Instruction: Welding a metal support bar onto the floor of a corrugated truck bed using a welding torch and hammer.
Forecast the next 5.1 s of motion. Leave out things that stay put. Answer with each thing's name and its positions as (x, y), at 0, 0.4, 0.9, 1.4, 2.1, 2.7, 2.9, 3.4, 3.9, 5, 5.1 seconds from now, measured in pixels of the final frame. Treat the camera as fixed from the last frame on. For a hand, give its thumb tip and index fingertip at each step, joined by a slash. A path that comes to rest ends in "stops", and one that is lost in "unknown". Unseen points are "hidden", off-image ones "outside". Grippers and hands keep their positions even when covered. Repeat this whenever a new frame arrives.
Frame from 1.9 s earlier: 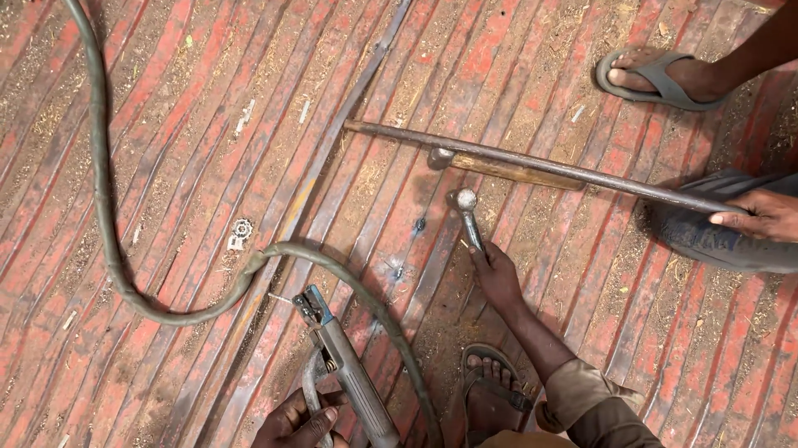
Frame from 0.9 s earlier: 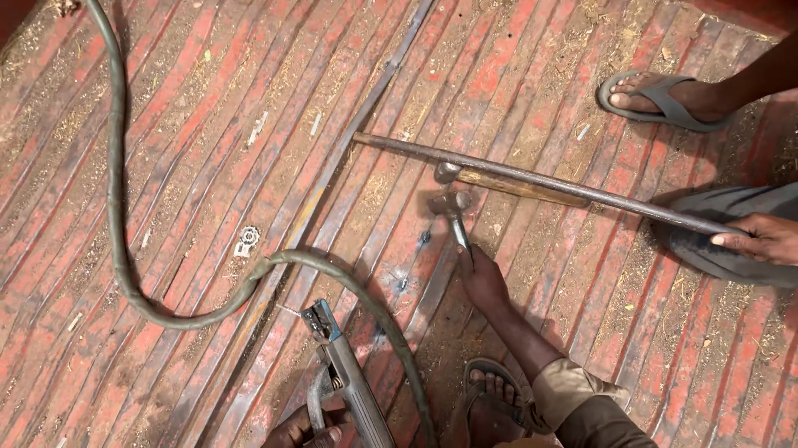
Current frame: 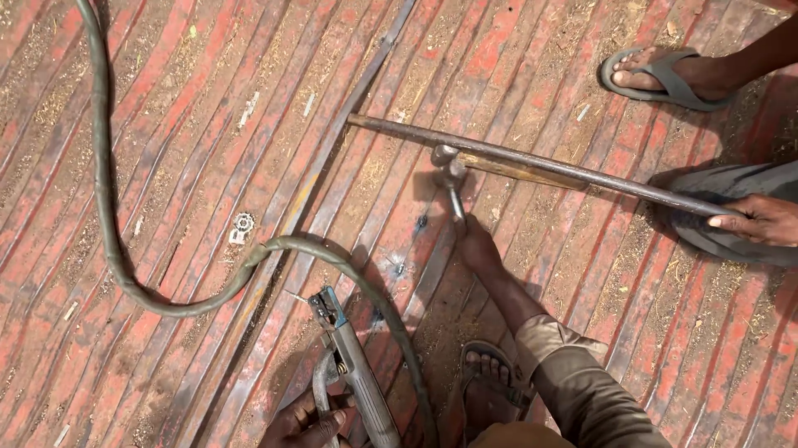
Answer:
small metal-handled hammer: (454, 197) (462, 214) (464, 206) (418, 294) (430, 312) stops
welding electrode holder with cable: (350, 357) (357, 354) (363, 360) (402, 330) (477, 215) stops
left hand: (336, 409)/(343, 387) (337, 414)/(343, 397) (346, 398)/(348, 385) (391, 371)/(392, 358) (269, 370)/(274, 345) (265, 366)/(268, 345) (272, 364)/(275, 341) (277, 362)/(281, 342) (281, 359)/(287, 330) (459, 255)/(452, 233) (457, 257)/(448, 232)
right hand: (458, 217)/(460, 224) (457, 228)/(461, 228) (463, 226)/(469, 219) (429, 318)/(413, 320) (448, 229)/(490, 194) (448, 233)/(481, 195) (445, 231)/(483, 197) (447, 230)/(473, 205) (445, 229)/(481, 198) (449, 243)/(492, 201) (450, 243)/(493, 201)

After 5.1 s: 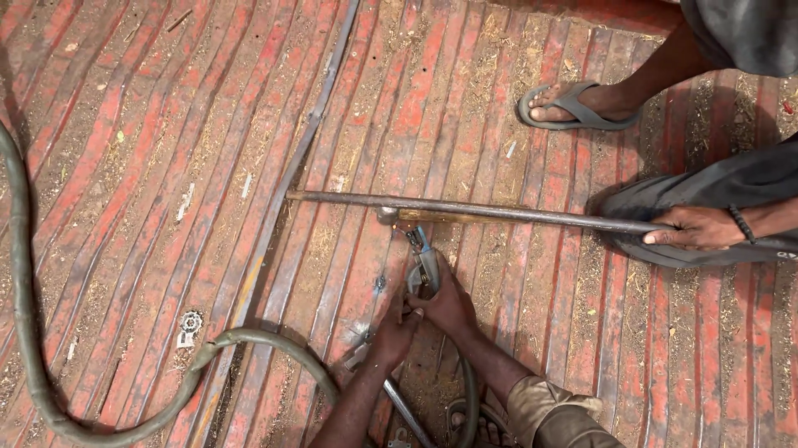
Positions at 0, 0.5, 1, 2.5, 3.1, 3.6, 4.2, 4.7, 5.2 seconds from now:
small metal-handled hammer: (393, 393) (393, 393) (393, 393) (393, 393) (393, 393) (393, 393) (396, 344) (398, 312) (410, 270)
welding electrode holder with cable: (428, 266) (425, 268) (424, 270) (423, 273) (427, 271) (425, 271) (373, 347) (310, 366) (311, 367)
left hand: (420, 314)/(407, 290) (413, 322)/(396, 287) (413, 323)/(399, 289) (413, 323)/(397, 288) (415, 324)/(401, 290) (415, 321)/(398, 289) (370, 390)/(373, 386) (310, 424)/(317, 411) (311, 432)/(319, 422)
right hand: (409, 302)/(443, 251) (406, 302)/(438, 252) (407, 306)/(437, 252) (404, 302)/(434, 254) (405, 301)/(438, 253) (405, 298)/(439, 255) (399, 356)/(394, 340) (414, 341)/(413, 345) (422, 285)/(420, 308)

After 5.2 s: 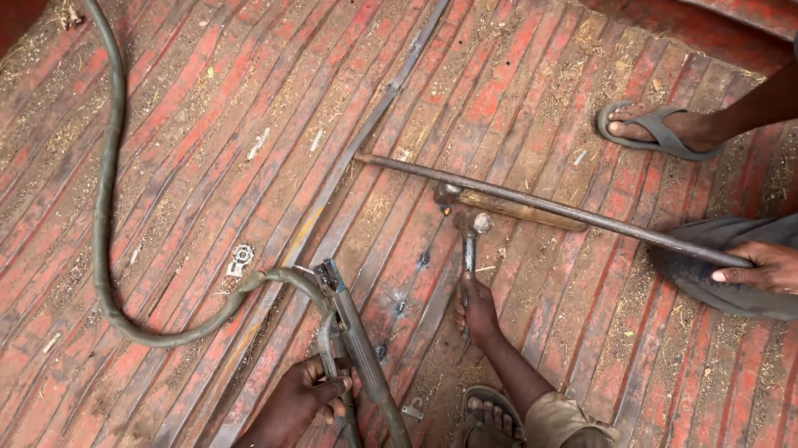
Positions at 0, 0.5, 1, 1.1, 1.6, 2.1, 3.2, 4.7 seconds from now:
small metal-handled hammer: (470, 253) (473, 258) (457, 251) (459, 251) (431, 320) (456, 329) stops
welding electrode holder with cable: (352, 326) (358, 339) (371, 332) (371, 335) (449, 331) (476, 259) (477, 266) (472, 260)
left hand: (343, 385)/(350, 379) (351, 397)/(358, 382) (361, 392)/(370, 378) (362, 386)/(371, 373) (442, 375)/(439, 365) (466, 350)/(448, 303) (473, 338)/(454, 296) (465, 328)/(449, 293)
right hand: (466, 275)/(459, 296) (468, 278)/(461, 300) (466, 264)/(462, 293) (465, 259)/(463, 287) (454, 338)/(448, 317) (450, 267)/(487, 242) (452, 279)/(492, 251) (450, 274)/(483, 245)

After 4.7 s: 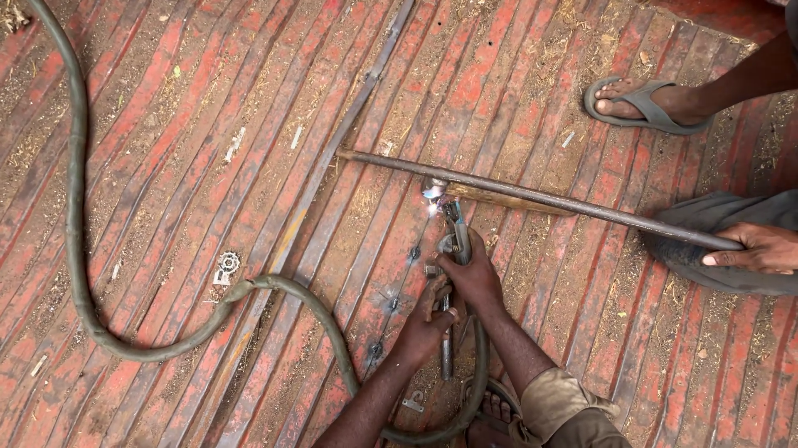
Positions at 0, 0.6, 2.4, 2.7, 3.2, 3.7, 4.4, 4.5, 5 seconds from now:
small metal-handled hammer: (445, 316) (445, 318) (448, 299) (474, 302) (520, 314) (526, 312) (526, 312) (526, 312) (554, 333)
welding electrode holder with cable: (459, 243) (463, 243) (354, 352) (330, 341) (301, 279) (296, 295) (285, 301) (284, 304) (276, 314)
wooden-handled hammer: (499, 198) (499, 198) (499, 198) (499, 198) (499, 198) (493, 188) (562, 339) (566, 346) (593, 309)
left hand: (454, 312)/(438, 277) (455, 310)/(445, 277) (355, 423)/(357, 414) (327, 374)/(336, 370) (299, 304)/(304, 312) (276, 341)/(286, 334) (266, 350)/(274, 332) (264, 356)/(273, 342) (258, 360)/(268, 346)
right hand: (437, 258)/(470, 226) (441, 260)/(478, 230) (439, 332)/(456, 319) (490, 338)/(492, 333) (530, 352)/(541, 347) (492, 215)/(505, 189) (580, 359)/(570, 364) (592, 370)/(581, 368) (552, 351)/(571, 336)

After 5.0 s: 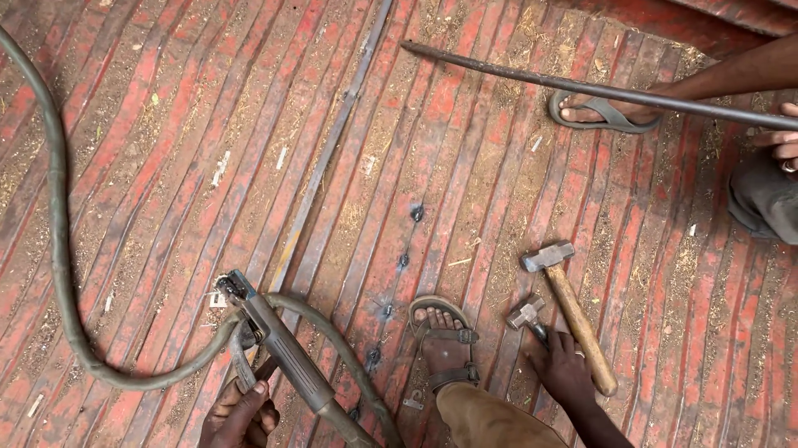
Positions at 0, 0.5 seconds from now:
small metal-handled hammer: (539, 331) (476, 257)
right hand: (538, 347)/(555, 331) (468, 265)/(471, 256)

